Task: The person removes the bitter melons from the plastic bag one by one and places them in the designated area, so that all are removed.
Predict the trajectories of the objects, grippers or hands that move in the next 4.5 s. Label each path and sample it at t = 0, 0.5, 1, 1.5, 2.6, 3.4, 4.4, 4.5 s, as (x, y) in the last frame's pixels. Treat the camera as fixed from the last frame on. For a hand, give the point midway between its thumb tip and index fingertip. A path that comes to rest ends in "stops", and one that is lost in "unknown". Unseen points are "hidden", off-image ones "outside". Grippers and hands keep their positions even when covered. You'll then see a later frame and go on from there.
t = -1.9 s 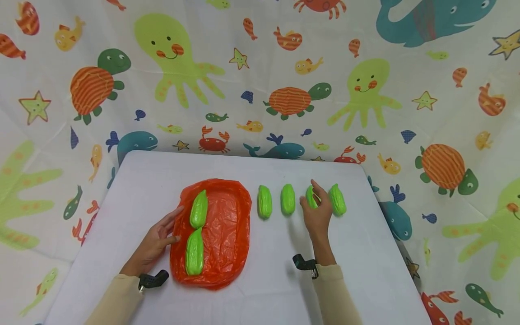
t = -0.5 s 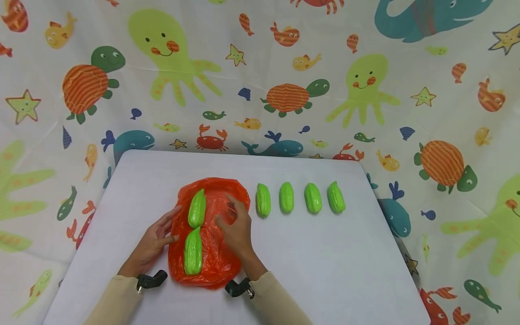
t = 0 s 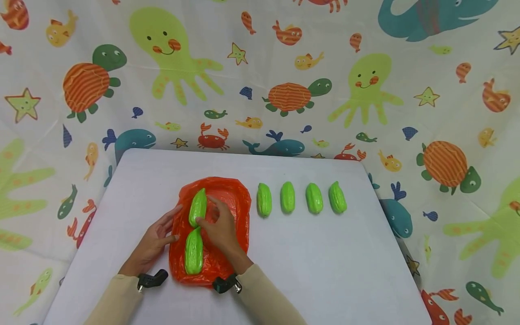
green bitter melon: (197, 208) (197, 208) (195, 208) (200, 207) (220, 193) (246, 185) (281, 184) (284, 183)
right hand: (197, 207) (190, 207) (189, 207) (195, 206) (216, 194) (244, 186) (279, 187) (283, 186)

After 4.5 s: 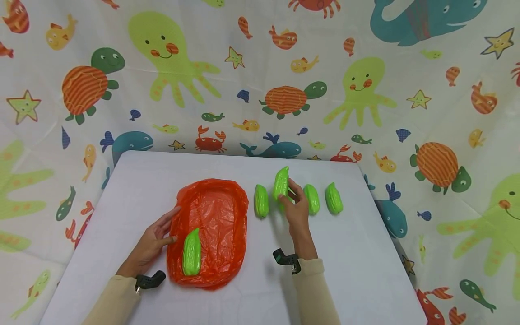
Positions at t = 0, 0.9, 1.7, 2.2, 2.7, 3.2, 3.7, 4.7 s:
green bitter melon: (281, 184) (317, 181) (345, 183) (351, 189) (351, 195) stops
right hand: (280, 187) (317, 183) (347, 186) (354, 191) (353, 197) (352, 200) (356, 198) (336, 183)

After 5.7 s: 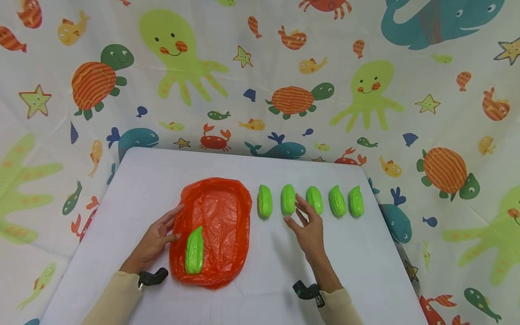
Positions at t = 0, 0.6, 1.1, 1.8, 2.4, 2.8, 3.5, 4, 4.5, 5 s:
green bitter melon: (194, 251) (194, 251) (194, 251) (194, 251) (194, 250) (194, 249) (203, 241) (216, 231) (227, 226) (240, 218)
right hand: (286, 207) (252, 221) (227, 228) (197, 243) (186, 250) (183, 252) (194, 242) (207, 231) (219, 224) (234, 216)

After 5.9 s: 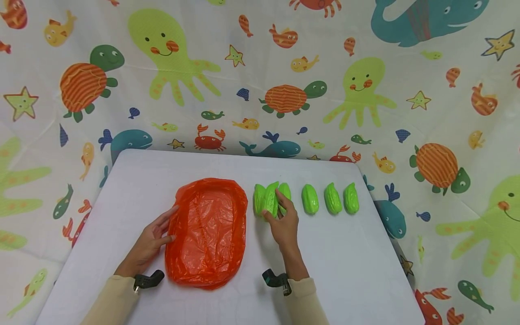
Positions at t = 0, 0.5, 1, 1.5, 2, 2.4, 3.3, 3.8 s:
green bitter melon: (271, 201) (289, 195) (310, 192) (330, 192) (346, 193) (361, 190) (369, 192) (367, 195)
right hand: (265, 201) (284, 193) (307, 189) (328, 190) (346, 189) (360, 188) (369, 193) (367, 198)

